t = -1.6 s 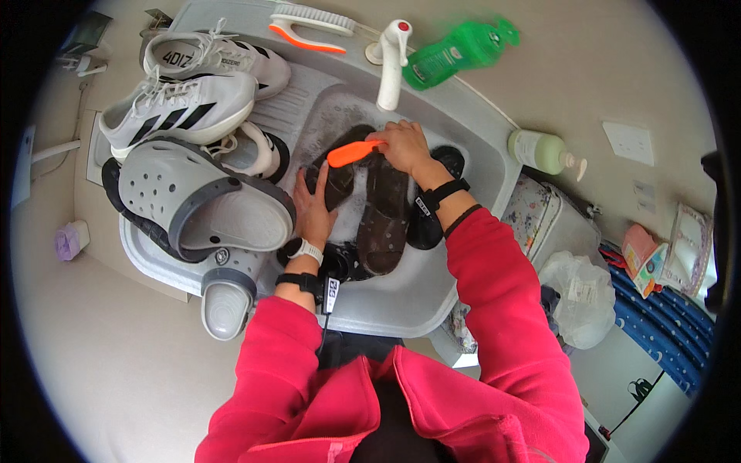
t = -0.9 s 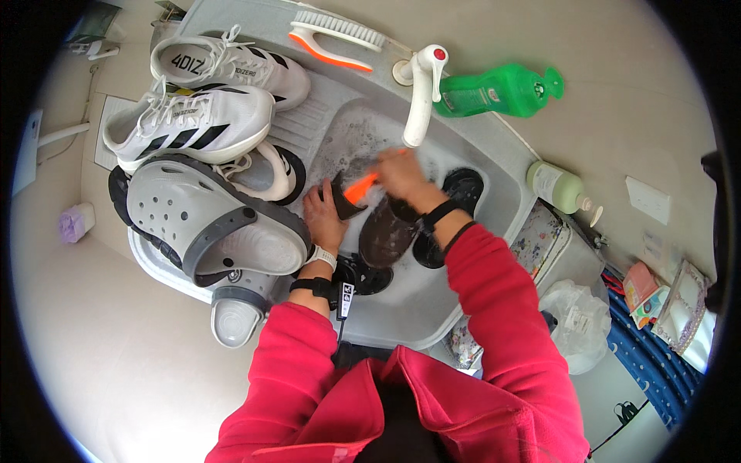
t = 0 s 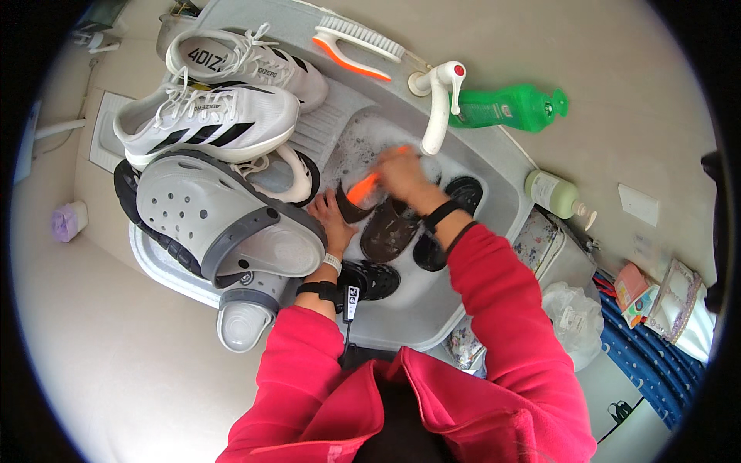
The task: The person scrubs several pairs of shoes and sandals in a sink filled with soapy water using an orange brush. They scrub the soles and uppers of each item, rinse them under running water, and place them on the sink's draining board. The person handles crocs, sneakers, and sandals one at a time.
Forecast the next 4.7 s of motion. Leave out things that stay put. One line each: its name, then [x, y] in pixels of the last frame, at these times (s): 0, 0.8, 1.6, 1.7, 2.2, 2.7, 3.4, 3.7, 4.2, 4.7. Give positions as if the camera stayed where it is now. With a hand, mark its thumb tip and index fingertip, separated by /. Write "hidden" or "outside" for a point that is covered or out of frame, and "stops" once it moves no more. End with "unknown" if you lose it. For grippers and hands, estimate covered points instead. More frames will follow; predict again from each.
orange scrub brush: [367, 185] [370, 187] [387, 196] [362, 197] [353, 177] [363, 207] [375, 169] [375, 201] [359, 167] [356, 221]
brown slide sandal: [357, 199] [358, 196] [344, 200] [342, 202] [348, 206] [349, 216] [348, 219] [350, 214] stops
left hand: [355, 228]/[332, 189] [363, 230]/[327, 193] [337, 220]/[336, 214] [332, 221]/[341, 219] [344, 230]/[322, 207] [343, 232]/[325, 216] stops
right hand: [380, 182]/[374, 178] [392, 193]/[389, 183] [400, 224]/[403, 202] [387, 217]/[377, 196] [364, 225]/[367, 198] [373, 227]/[369, 203] [372, 211]/[380, 189] [373, 217]/[378, 198] [367, 216]/[365, 189] [368, 236]/[363, 209]

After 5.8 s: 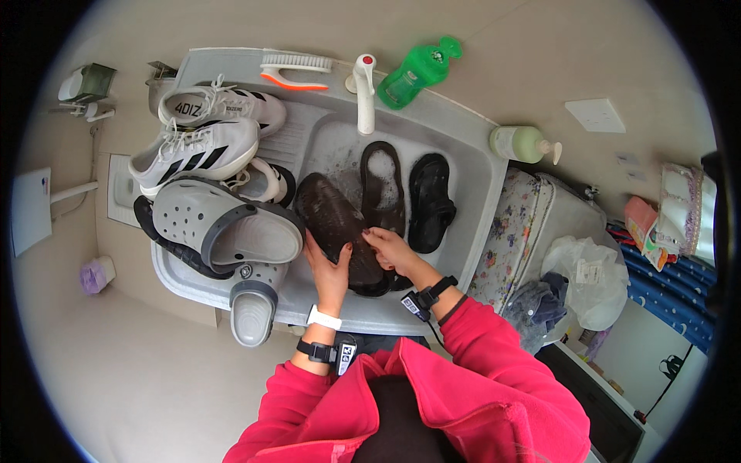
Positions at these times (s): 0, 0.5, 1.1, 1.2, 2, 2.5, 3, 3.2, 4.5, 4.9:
orange scrub brush: hidden [361, 220] [344, 198] [345, 177] [350, 216] [351, 174] [332, 209] [348, 179] [462, 192] [401, 210]
brown slide sandal: [340, 233] [327, 233] [334, 234] [336, 226] [337, 233] [337, 222] [338, 227] [339, 221] [374, 236] [288, 197]
brown slide sandal: [383, 193] [383, 193] [383, 193] [383, 193] [383, 193] [383, 193] [383, 193] [383, 193] [448, 234] [357, 278]
left hand: [347, 245]/[308, 228] [330, 233]/[305, 228] [335, 234]/[307, 225] [336, 234]/[308, 223] [338, 232]/[311, 221] [340, 231]/[315, 220] [340, 231]/[316, 220] [338, 229]/[313, 218] [357, 253]/[367, 249] [280, 291]/[244, 261]
right hand: [364, 236]/[367, 243] [371, 234]/[367, 219] [353, 220]/[349, 195] [353, 216]/[349, 192] [360, 233]/[354, 208] [355, 217]/[353, 191] [350, 223]/[341, 200] [359, 219]/[352, 194] [465, 228]/[443, 220] [402, 256]/[402, 263]

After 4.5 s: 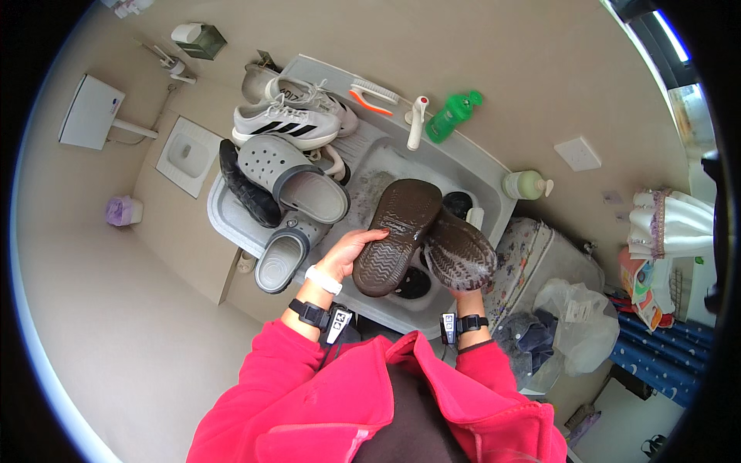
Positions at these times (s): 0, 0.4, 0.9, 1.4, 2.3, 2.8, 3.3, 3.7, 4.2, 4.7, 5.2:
orange scrub brush: [474, 219] [424, 202] [310, 202] [433, 231] [426, 240] [403, 222] [430, 229] [424, 241] [419, 220] [407, 226] [412, 213]
brown slide sandal: [397, 236] [346, 176] [285, 153] [291, 150] [284, 148] stops
brown slide sandal: [456, 247] [382, 239] [295, 211] [303, 206] stops
black clog: [456, 206] [456, 206] [456, 206] [456, 206] [435, 213] [412, 220] [404, 196] [418, 203] [415, 198] [412, 199] [409, 201]
left hand: [383, 232]/[391, 236] [325, 224]/[308, 194] [259, 194]/[261, 171] [255, 185]/[261, 163] [415, 252]/[416, 217] [375, 241]/[381, 203] [368, 218]/[374, 195] [378, 235]/[392, 203] [378, 237]/[390, 199] [378, 236]/[387, 200] [378, 241]/[373, 205]
right hand: [472, 250]/[455, 239] [418, 237]/[416, 245] [308, 231]/[306, 220] [422, 255]/[423, 246] [427, 248]/[440, 233] [416, 232]/[413, 216] [434, 247]/[438, 240] [442, 250]/[440, 243] [420, 226]/[422, 223] [415, 227]/[417, 223] [426, 214]/[428, 211]

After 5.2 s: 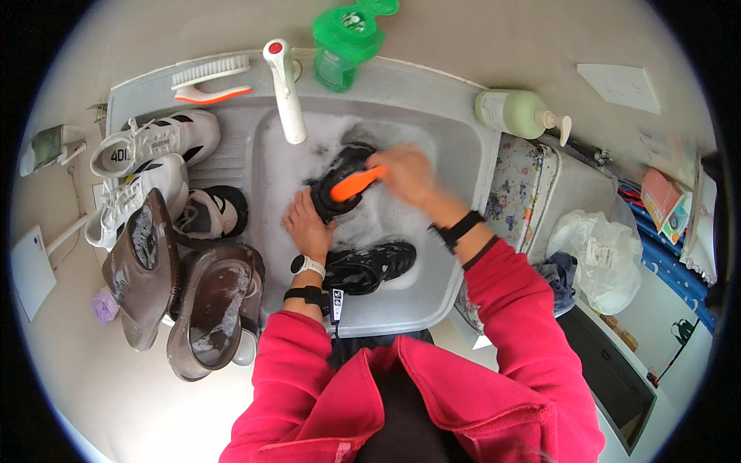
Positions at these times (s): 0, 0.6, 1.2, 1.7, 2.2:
orange scrub brush: [357, 183] [352, 202] [346, 200] [359, 190] [368, 209]
black clog: [344, 181] [352, 187] [353, 188] [350, 186] [309, 192]
left hand: [333, 224]/[305, 189] [333, 223]/[317, 185] [332, 224]/[317, 185] [335, 221]/[314, 184] [334, 219]/[287, 214]
right hand: [376, 175]/[377, 171] [370, 196]/[371, 191] [363, 194]/[359, 190] [390, 189]/[387, 181] [370, 223]/[366, 208]

